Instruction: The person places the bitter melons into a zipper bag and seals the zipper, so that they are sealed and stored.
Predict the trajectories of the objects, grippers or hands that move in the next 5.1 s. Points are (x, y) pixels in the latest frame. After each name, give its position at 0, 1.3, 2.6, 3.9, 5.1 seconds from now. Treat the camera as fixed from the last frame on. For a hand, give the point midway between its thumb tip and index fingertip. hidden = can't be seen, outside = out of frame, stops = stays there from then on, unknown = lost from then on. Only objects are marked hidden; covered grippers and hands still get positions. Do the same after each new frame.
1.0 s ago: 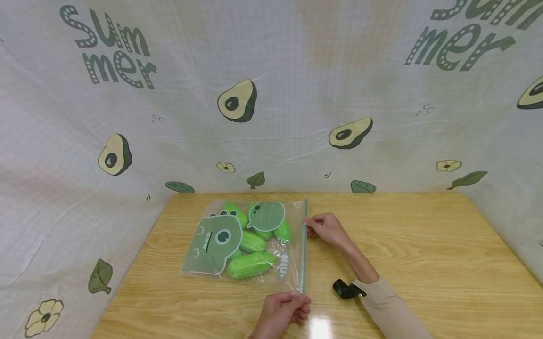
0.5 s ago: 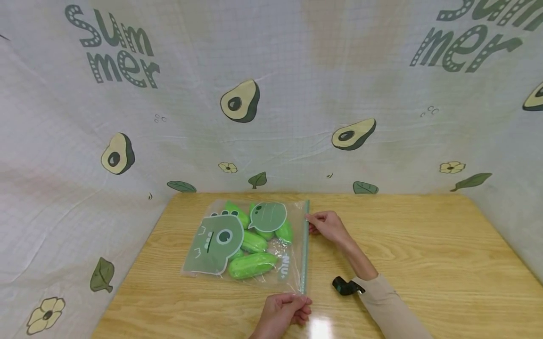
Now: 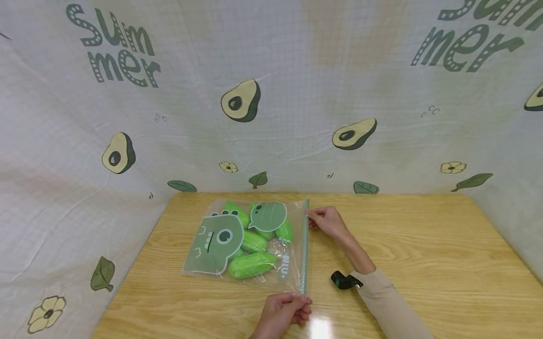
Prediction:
left hand: (311, 307) (312, 306) (315, 312) (305, 296) unknown
right hand: (308, 216) (310, 206) (312, 209) (321, 225) unknown

